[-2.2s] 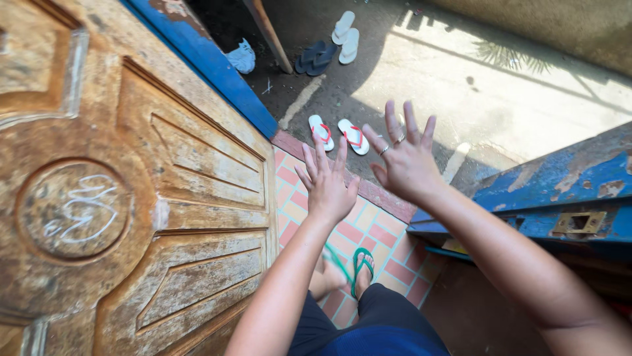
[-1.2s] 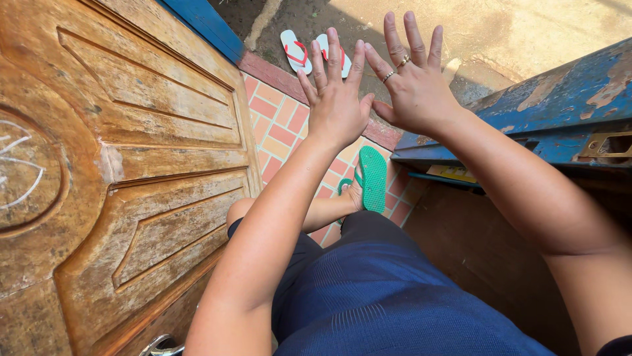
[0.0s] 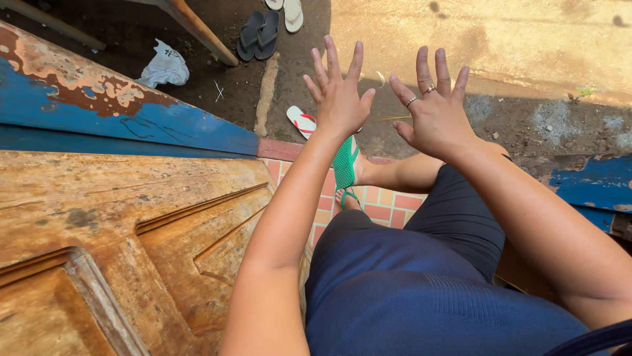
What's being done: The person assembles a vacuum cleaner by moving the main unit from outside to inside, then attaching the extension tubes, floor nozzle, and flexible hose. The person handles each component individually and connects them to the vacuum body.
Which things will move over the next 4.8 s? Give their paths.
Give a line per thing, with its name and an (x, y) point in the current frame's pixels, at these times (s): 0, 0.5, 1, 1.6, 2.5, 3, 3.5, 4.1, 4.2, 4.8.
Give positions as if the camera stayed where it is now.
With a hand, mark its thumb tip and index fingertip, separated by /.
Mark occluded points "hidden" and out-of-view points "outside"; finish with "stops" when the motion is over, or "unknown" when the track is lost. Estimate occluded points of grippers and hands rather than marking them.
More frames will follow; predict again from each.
left hand: (373, 95)/(360, 44) (334, 79)/(311, 30) (315, 37)/outside (288, 16)/outside (322, 35)/outside (345, 42)/outside outside outside outside outside
right hand: (397, 129)/(390, 81) (365, 105)/(360, 59) (353, 60)/(344, 16) (299, 33)/outside (321, 44)/outside (350, 57)/(363, 9) outside outside outside outside

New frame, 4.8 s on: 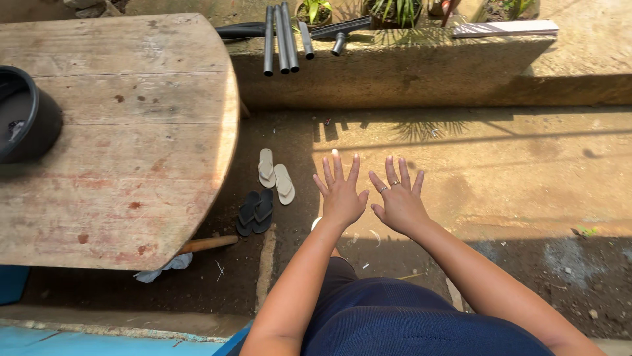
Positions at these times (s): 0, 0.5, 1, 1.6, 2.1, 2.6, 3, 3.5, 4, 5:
pair of black extension tubes: (275, 40) (275, 40) (275, 40) (275, 40) (275, 40) (275, 40) (277, 41) (279, 52) (280, 47) (260, 42)
left hand: (367, 193)/(356, 155) (264, 120)/(249, 87) (233, 45)/(215, 20) (219, 26)/(205, 15) (219, 27)/(205, 16) (233, 31)/(224, 13) (275, 55)/(261, 57) (282, 62)/(277, 69) (286, 56)/(278, 60) (267, 44)/(262, 47)
right hand: (374, 209)/(370, 174) (275, 127)/(268, 99) (242, 52)/(235, 29) (235, 39)/(228, 24) (229, 38)/(225, 23) (301, 35)/(307, 23) (297, 44)/(308, 34) (284, 51)/(294, 39) (289, 57)/(297, 44) (287, 60)/(301, 51)

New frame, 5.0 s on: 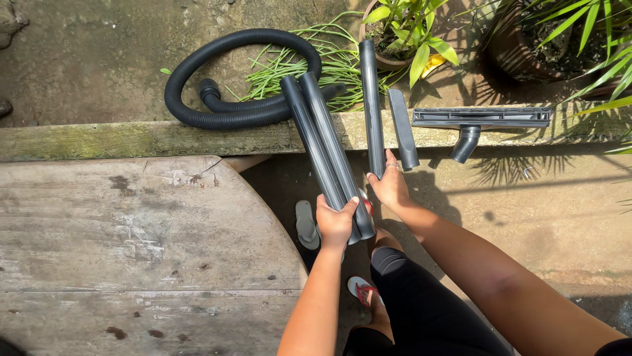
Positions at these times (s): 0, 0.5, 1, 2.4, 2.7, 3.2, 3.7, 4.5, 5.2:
pair of black extension tubes: (327, 158) (289, 171) (190, 313) (199, 347) stops
single black extension tube: (372, 114) (372, 118) (194, 172) (108, 324) (156, 260) (125, 297) outside outside (151, 325)
left hand: (355, 197)/(341, 192) (333, 233)/(311, 226) outside outside outside outside outside outside outside
right hand: (370, 175)/(393, 149) (371, 173)/(379, 158) (282, 246)/(259, 221) outside (191, 328)/(186, 309) outside/(145, 355) outside outside outside

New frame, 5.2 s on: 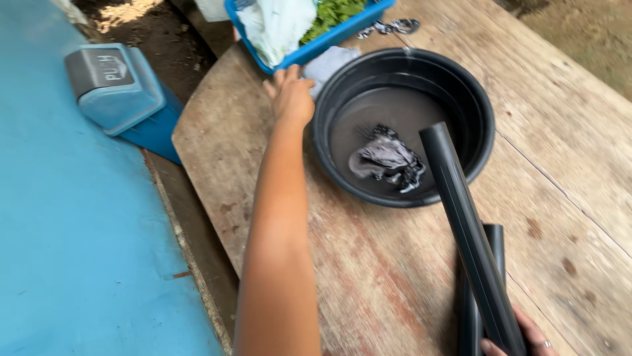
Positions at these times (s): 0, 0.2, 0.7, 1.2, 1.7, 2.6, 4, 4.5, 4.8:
pair of black extension tubes: (478, 311) (478, 311) (478, 311) (448, 286) (593, 350) outside hidden hidden hidden
single black extension tube: (471, 242) (481, 230) (615, 307) outside outside hidden hidden hidden hidden
left hand: (305, 93)/(313, 84) (336, 117)/(332, 95) outside/(496, 344) outside/(476, 354) outside outside unknown
right hand: (488, 333)/(512, 302) (494, 335)/(517, 300) outside outside outside outside unknown

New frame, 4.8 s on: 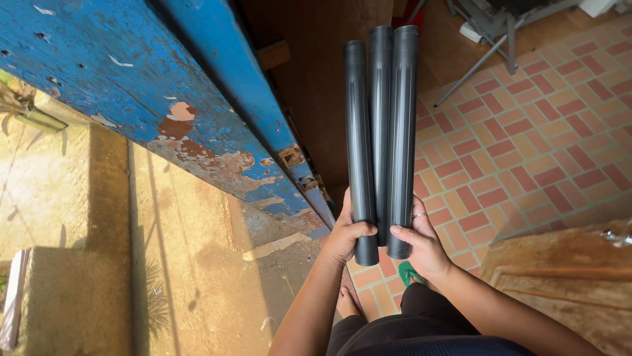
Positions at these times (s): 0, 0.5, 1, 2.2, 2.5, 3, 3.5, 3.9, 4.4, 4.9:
pair of black extension tubes: (371, 148) (413, 131) (460, 135) outside outside outside outside outside outside outside
single black extension tube: (402, 143) (443, 117) (482, 125) outside outside outside outside outside outside outside
left hand: (371, 230)/(364, 181) (438, 210)/(402, 168) (472, 207)/(433, 170) (482, 31)/(471, 17) outside outside outside outside outside outside
right hand: (396, 226)/(398, 192) (453, 200)/(437, 167) (479, 199)/(459, 173) (490, 32)/(491, 22) outside outside outside outside outside outside

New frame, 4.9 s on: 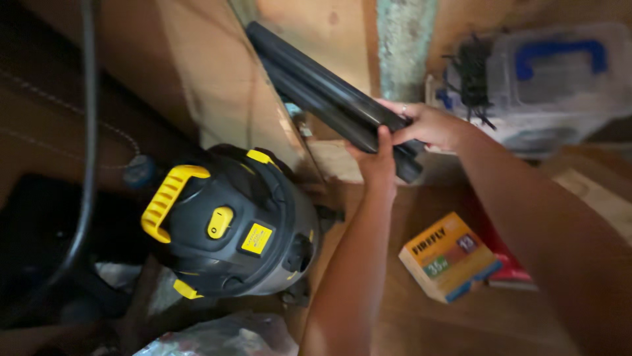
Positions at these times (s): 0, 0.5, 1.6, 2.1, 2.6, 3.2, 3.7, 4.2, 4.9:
pair of black extension tubes: (331, 112) (317, 97) (317, 108) (298, 105) (288, 89) (289, 85) (293, 90) stops
single black extension tube: (334, 87) (309, 66) (320, 94) (299, 86) (290, 73) stops
thin dark rod: hidden hidden hidden hidden (329, 88) (329, 88) (326, 88) (321, 92) (313, 100)
left hand: (384, 128)/(350, 129) (356, 102)/(361, 102) (316, 109)/(323, 104) (306, 125)/(268, 123) (277, 75)/(214, 67) (279, 76)/(214, 67) stops
right hand: (391, 142)/(375, 103) (362, 108)/(349, 67) (360, 101)/(381, 84) (323, 87)/(339, 73) (301, 80)/(315, 74) (293, 94)/(303, 76) (337, 93)/(343, 85) (330, 97)/(335, 94) (323, 108)/(318, 97)

